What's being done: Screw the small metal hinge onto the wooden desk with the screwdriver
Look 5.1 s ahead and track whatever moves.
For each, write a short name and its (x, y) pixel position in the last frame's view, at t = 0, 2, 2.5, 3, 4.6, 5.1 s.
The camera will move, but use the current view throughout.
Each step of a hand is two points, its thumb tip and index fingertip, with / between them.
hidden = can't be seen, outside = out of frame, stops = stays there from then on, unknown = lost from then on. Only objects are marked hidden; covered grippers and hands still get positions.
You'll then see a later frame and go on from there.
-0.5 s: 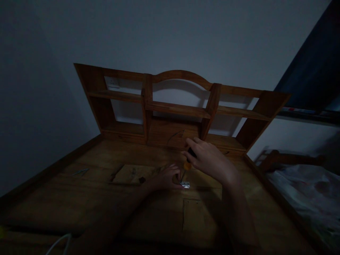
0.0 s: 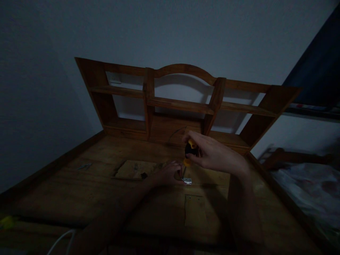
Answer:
right hand: (189, 154)/(185, 143) (190, 150)/(185, 141) (189, 148)/(187, 139) (186, 145)/(197, 142) (193, 147)/(183, 136) (191, 149)/(184, 141)

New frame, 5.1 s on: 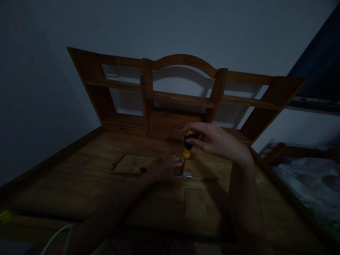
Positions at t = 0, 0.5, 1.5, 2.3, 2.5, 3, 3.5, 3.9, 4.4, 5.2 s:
left hand: (186, 178)/(182, 171) (186, 178)/(182, 172) (186, 178)/(182, 171) (182, 180)/(185, 163) stops
right hand: (191, 141)/(183, 134) (195, 141)/(180, 130) (184, 137)/(187, 136) (187, 139)/(183, 129) (185, 138)/(182, 132) (188, 136)/(185, 126) (184, 132)/(189, 131) (184, 134)/(183, 128) (181, 134)/(187, 129) (183, 134)/(188, 131)

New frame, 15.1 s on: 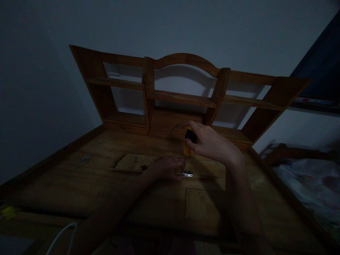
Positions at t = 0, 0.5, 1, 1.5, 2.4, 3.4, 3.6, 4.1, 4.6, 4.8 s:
yellow and black screwdriver: (188, 148) (188, 149) (188, 148) (189, 148) (188, 148) (187, 148) (187, 148) (195, 142) (202, 139) (205, 140)
left hand: (183, 178)/(186, 165) (184, 178)/(185, 166) (183, 178)/(185, 167) (184, 178)/(185, 167) (183, 178)/(185, 165) (183, 178)/(185, 166) (183, 178)/(184, 167) (183, 178)/(185, 166) (184, 176)/(187, 168) (184, 176)/(185, 173)
right hand: (189, 140)/(186, 131) (189, 140)/(185, 129) (189, 139)/(185, 128) (187, 140)/(185, 129) (186, 140)/(183, 129) (187, 138)/(185, 133) (187, 139)/(186, 134) (196, 133)/(196, 128) (205, 130)/(205, 125) (207, 131)/(207, 125)

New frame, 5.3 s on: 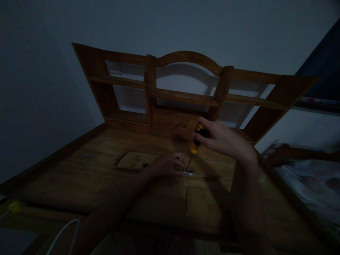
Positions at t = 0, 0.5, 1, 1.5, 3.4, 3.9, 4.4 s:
yellow and black screwdriver: (196, 146) (192, 147) (193, 146) (198, 142) (233, 145) (252, 154) (235, 142)
left hand: (185, 178)/(186, 170) (186, 175)/(182, 171) (185, 174)/(182, 170) (186, 171)/(185, 169) unknown
right hand: (195, 136)/(196, 131) (191, 137)/(191, 132) (192, 135)/(195, 132) (197, 132)/(201, 128) (242, 137)/(247, 130) (256, 143)/(258, 137) (241, 131)/(242, 123)

